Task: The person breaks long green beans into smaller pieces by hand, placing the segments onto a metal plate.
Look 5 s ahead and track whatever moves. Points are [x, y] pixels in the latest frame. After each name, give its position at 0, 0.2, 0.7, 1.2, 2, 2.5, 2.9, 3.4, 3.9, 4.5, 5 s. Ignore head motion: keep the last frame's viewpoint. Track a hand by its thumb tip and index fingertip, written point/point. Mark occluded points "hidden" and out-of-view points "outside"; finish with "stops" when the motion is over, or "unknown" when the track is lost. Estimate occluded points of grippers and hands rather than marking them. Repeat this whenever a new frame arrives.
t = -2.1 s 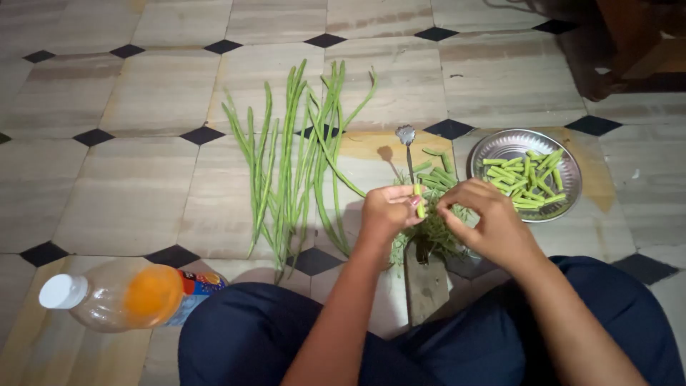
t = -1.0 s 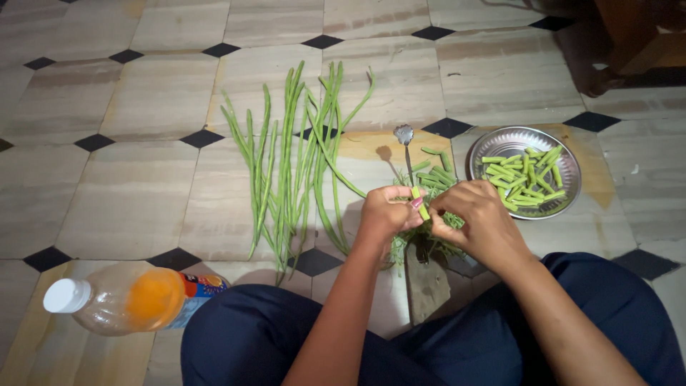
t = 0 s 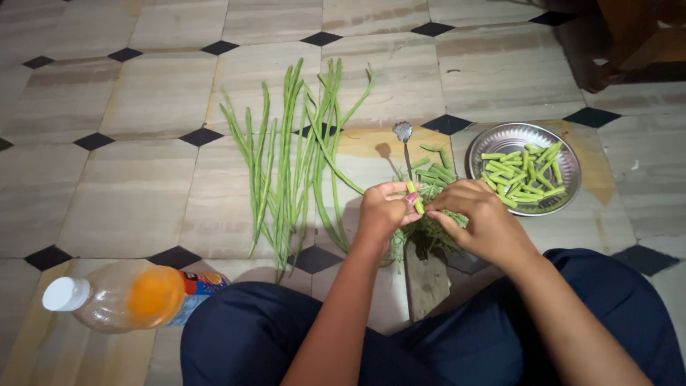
short green bean piece: [415, 198] [419, 199] [434, 211] [427, 207] [404, 192] [438, 205] [450, 209] hidden hidden hidden hidden
left hand: [412, 197]/[417, 186] [415, 197]/[419, 188] [433, 209]/[438, 202] [427, 206]/[434, 196] [405, 190]/[408, 177] [419, 203]/[426, 176] [431, 205]/[437, 194] [449, 214]/[445, 210] [416, 179]/[424, 181] [405, 164]/[416, 167] [392, 167]/[400, 163]
right hand: [434, 219]/[432, 209] [434, 216]/[437, 208] [452, 198]/[458, 187] [465, 184]/[472, 174] [456, 196]/[464, 190] [448, 180]/[424, 196] [476, 167]/[423, 190] [491, 172]/[424, 185] [529, 172]/[509, 165] [433, 155]/[434, 150] [451, 150]/[459, 132]

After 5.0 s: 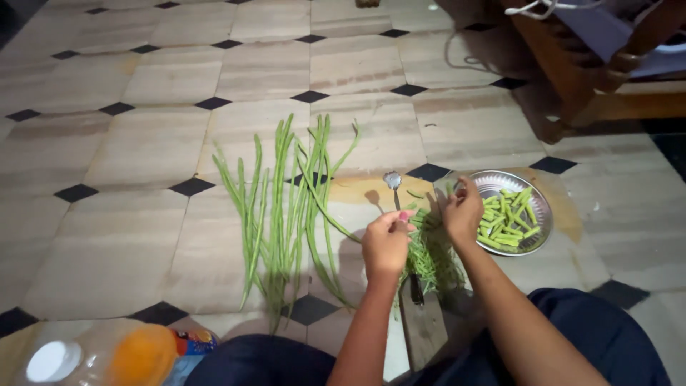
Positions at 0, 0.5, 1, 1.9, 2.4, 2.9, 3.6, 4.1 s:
short green bean piece: [450, 193] [464, 244] [462, 254] [451, 273] [452, 276] [454, 272] [454, 273] [428, 244]
left hand: [404, 216]/[411, 212] [446, 234]/[447, 226] [452, 241]/[452, 241] [449, 257]/[445, 254] [449, 260]/[445, 257] [449, 254]/[445, 255] [444, 257]/[443, 258] [423, 235]/[427, 229]
right hand: [451, 196]/[458, 179] [471, 251]/[463, 223] [480, 248]/[473, 231] [468, 260]/[468, 250] [470, 262]/[468, 254] [481, 266]/[473, 256] [470, 263]/[466, 253] [474, 266]/[472, 247]

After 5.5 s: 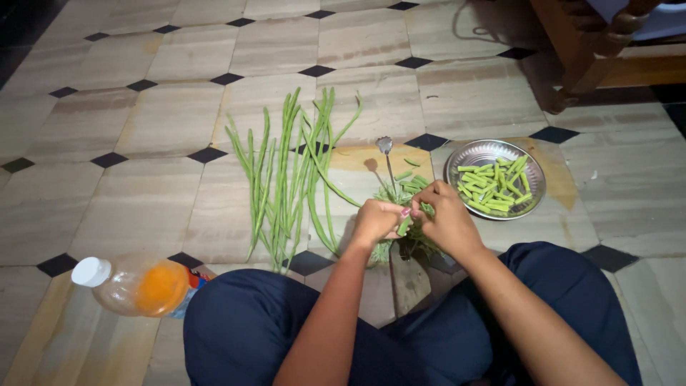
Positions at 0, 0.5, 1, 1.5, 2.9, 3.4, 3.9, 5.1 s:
short green bean piece: [404, 224] [397, 208] [390, 194] [411, 206] [387, 198] [390, 189] [403, 195] [409, 207]
left hand: [402, 215]/[409, 212] [391, 200]/[393, 202] [385, 187]/[394, 183] [410, 200]/[415, 198] [380, 189]/[386, 187] [382, 180]/[391, 179] [396, 185]/[400, 187] [405, 202]/[411, 199]
right hand: [416, 214]/[415, 205] [418, 219]/[412, 210] [431, 204]/[433, 196] [422, 197]/[423, 192] [423, 220]/[412, 210] [425, 201]/[427, 194] [415, 207]/[415, 200] [416, 209]/[422, 196]

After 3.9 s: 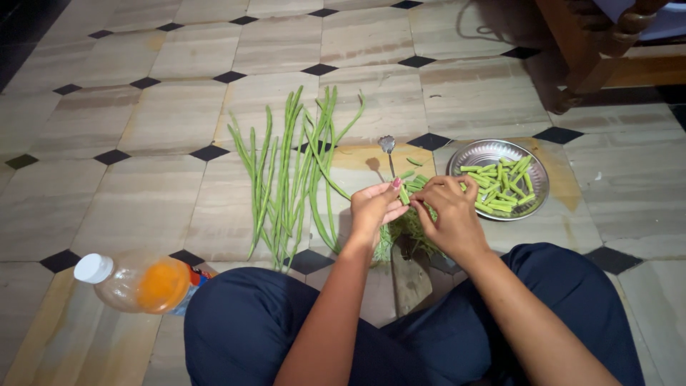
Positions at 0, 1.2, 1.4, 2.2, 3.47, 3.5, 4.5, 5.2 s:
short green bean piece: [403, 194] [409, 207] [408, 210] [409, 210] [417, 217] [417, 217] [376, 198] [387, 185]
left hand: [396, 184]/[400, 186] [405, 202]/[411, 198] [408, 203]/[417, 203] [408, 202]/[414, 202] [412, 208]/[417, 208] [412, 208]/[417, 208] [368, 189]/[372, 189] [381, 177]/[387, 173]
right hand: [415, 206]/[415, 200] [416, 208]/[422, 196] [438, 187]/[443, 182] [419, 203]/[422, 198] [421, 207]/[418, 199] [420, 208]/[418, 199] [419, 247]/[410, 237] [445, 180]/[439, 169]

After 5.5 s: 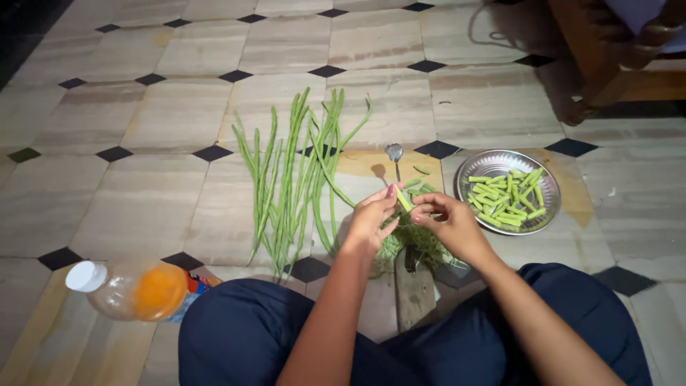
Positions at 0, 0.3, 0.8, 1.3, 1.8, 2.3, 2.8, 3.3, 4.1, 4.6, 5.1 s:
short green bean piece: [403, 199] [415, 197] [418, 205] [417, 216] [420, 208] [418, 207] [420, 200] [405, 195] [394, 198] [406, 206] [418, 204]
left hand: [393, 191]/[400, 185] [406, 197]/[409, 189] [410, 216]/[413, 204] [414, 211]/[415, 211] [418, 212]/[418, 207] [406, 212]/[413, 202] [410, 204]/[415, 193] [396, 195]/[393, 185] [388, 195]/[388, 182] [401, 201]/[404, 190] [410, 206]/[419, 195]
right hand: [418, 217]/[416, 204] [425, 204]/[424, 193] [430, 202]/[427, 193] [426, 207]/[422, 198] [430, 205]/[425, 201] [426, 208]/[425, 203] [428, 200]/[427, 199] [429, 201]/[425, 208] [432, 204]/[431, 202] stops

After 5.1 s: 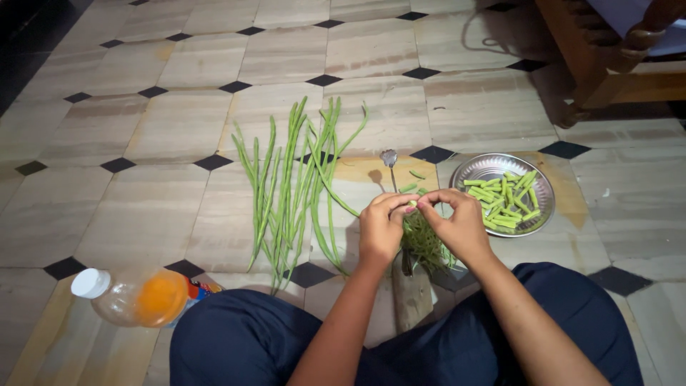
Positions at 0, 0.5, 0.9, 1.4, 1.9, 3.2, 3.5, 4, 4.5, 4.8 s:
short green bean piece: [413, 204] [414, 207] [415, 207] [388, 195] [412, 205] [397, 203] [401, 207] [405, 212] [409, 225] [412, 231]
left hand: [405, 206]/[413, 194] [397, 210]/[412, 196] [401, 210]/[415, 199] [381, 195]/[383, 182] [398, 206]/[412, 194] [394, 197]/[394, 191] [400, 202]/[398, 197] [406, 207]/[403, 203] [408, 216]/[413, 213] [409, 228]/[420, 220]
right hand: [422, 204]/[425, 200] [422, 207]/[423, 204] [422, 205]/[420, 209] [433, 200]/[428, 201] [422, 204]/[418, 204] [414, 217]/[414, 210] [413, 225]/[415, 215] [413, 232]/[418, 220] [417, 223]/[424, 213] [437, 205]/[441, 199]

